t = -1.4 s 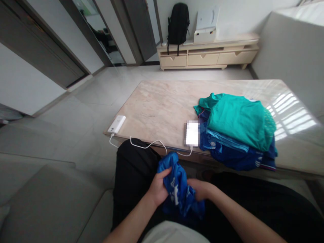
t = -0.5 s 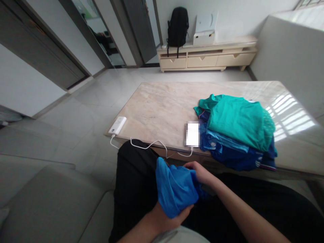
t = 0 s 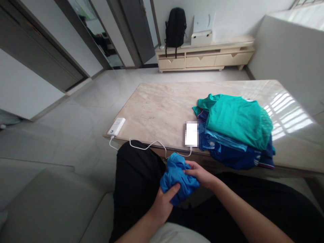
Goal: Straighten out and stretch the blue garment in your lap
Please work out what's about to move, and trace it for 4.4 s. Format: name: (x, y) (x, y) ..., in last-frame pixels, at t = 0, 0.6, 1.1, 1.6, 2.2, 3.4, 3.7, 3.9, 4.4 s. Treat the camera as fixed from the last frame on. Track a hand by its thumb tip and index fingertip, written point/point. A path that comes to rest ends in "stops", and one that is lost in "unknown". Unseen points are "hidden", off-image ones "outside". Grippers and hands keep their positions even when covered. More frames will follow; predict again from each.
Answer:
blue sports jersey: (179, 178) (184, 182) (175, 175) (169, 172) (165, 172) (166, 167) (162, 167) (160, 166) (158, 165)
left hand: (178, 184)/(179, 176) (179, 189)/(186, 182) (160, 175)/(164, 169) (136, 164)/(135, 154) (133, 163)/(133, 156) (114, 172)/(116, 172) (106, 166)/(109, 164) (104, 164)/(108, 163) (104, 158)/(101, 156)
right hand: (183, 173)/(178, 166) (186, 168)/(182, 164) (187, 162)/(186, 160) (197, 162)/(191, 160) (198, 161)/(194, 155) (225, 152)/(224, 151) (222, 159)/(224, 157) (221, 158)/(221, 155) (217, 158)/(213, 155)

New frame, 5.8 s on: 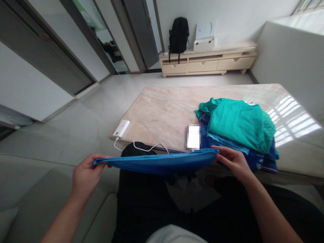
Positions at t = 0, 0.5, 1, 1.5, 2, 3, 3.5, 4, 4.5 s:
blue sports jersey: (159, 164) (158, 165) (160, 164) (172, 163) (182, 167) (199, 169) (194, 173) (192, 193) (192, 190)
left hand: (110, 159)/(107, 158) (110, 159)/(107, 159) (110, 160)/(109, 158) (108, 166)/(118, 162) (116, 165)/(116, 162) (126, 170)/(121, 171) (116, 179)/(110, 181) (188, 182)/(191, 187) (192, 180)/(195, 179)
right hand: (215, 156)/(212, 149) (212, 158)/(214, 157) (219, 154)/(217, 148) (229, 154)/(229, 152) (248, 155)/(256, 164) (295, 155)/(292, 160) (281, 151)/(278, 161) (205, 183)/(206, 180) (196, 179)/(195, 174)

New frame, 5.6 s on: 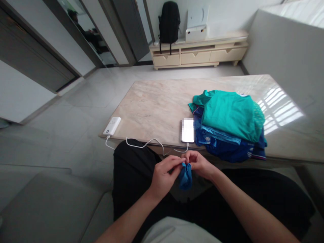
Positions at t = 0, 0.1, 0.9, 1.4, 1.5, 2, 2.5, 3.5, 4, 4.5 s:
blue sports jersey: (186, 177) (186, 177) (186, 178) (186, 178) (187, 178) (189, 180) (190, 183) (190, 179) (183, 169) (180, 167)
left hand: (182, 165)/(189, 162) (183, 166)/(189, 163) (185, 167)/(188, 171) (189, 167)/(192, 168) (190, 168)/(192, 169) (190, 170)/(193, 168) (192, 176)/(195, 173) (189, 168)/(190, 169) (177, 161)/(176, 161) (174, 160)/(175, 164)
right hand: (188, 168)/(188, 163) (187, 167)/(188, 163) (189, 168)/(190, 164) (190, 169)/(190, 165) (190, 170)/(190, 165) (190, 173)/(189, 166) (191, 175)/(189, 168) (188, 168)/(186, 164) (182, 164)/(178, 161) (178, 162)/(178, 163)

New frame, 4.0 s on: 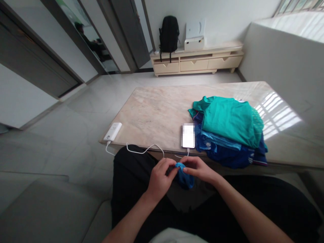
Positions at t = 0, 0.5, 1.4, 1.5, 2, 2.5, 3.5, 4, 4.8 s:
blue sports jersey: (184, 175) (181, 174) (175, 169) (175, 168) (173, 165) (173, 165) (178, 177) (180, 178) (177, 173)
left hand: (178, 167)/(177, 167) (175, 167)/(176, 171) (165, 161)/(164, 163) (164, 161)/(163, 162) (159, 159)/(158, 160) (159, 159)/(159, 160) (172, 168)/(173, 171) (172, 168)/(173, 170) (163, 171)/(164, 172)
right hand: (183, 171)/(179, 167) (179, 169)/(179, 169) (184, 167)/(183, 169) (185, 165)/(183, 166) (183, 161)/(185, 159) (184, 159)/(182, 162) (177, 184)/(175, 168) (178, 177)/(173, 168) (192, 168)/(182, 162)

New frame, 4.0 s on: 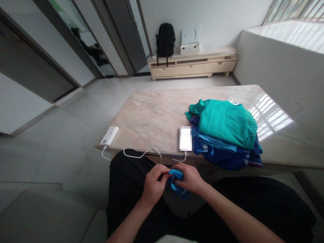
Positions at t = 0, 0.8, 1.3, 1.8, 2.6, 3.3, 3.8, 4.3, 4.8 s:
blue sports jersey: (177, 182) (175, 177) (179, 178) (181, 176) (189, 174) (199, 190) (195, 197) (190, 190) (181, 191)
left hand: (170, 171)/(171, 174) (160, 175)/(162, 176) (167, 187)/(170, 189) (166, 182)/(167, 185) (173, 188)/(173, 190) (174, 211)/(175, 214) (176, 225)/(175, 228) (159, 201)/(159, 204) (154, 179)/(156, 181)
right hand: (176, 181)/(171, 172) (190, 172)/(179, 166) (193, 169)/(186, 163) (196, 168)/(186, 161) (207, 161)/(198, 152) (227, 168)/(214, 160) (224, 174)/(209, 165) (225, 175)/(220, 174) (231, 182)/(220, 181)

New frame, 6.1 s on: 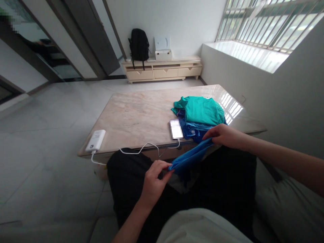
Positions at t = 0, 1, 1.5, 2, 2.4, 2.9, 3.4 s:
left hand: (172, 169)/(172, 167) (172, 176)/(182, 174) (172, 177)/(184, 174) (177, 181)/(176, 180) (170, 172)/(168, 174) (161, 165)/(160, 164) (165, 165)/(163, 160)
right hand: (214, 141)/(203, 141) (212, 141)/(201, 139) (211, 142)/(200, 140) (211, 143)/(200, 140) (213, 143)/(201, 141) (208, 143)/(203, 143) (210, 146)/(208, 146)

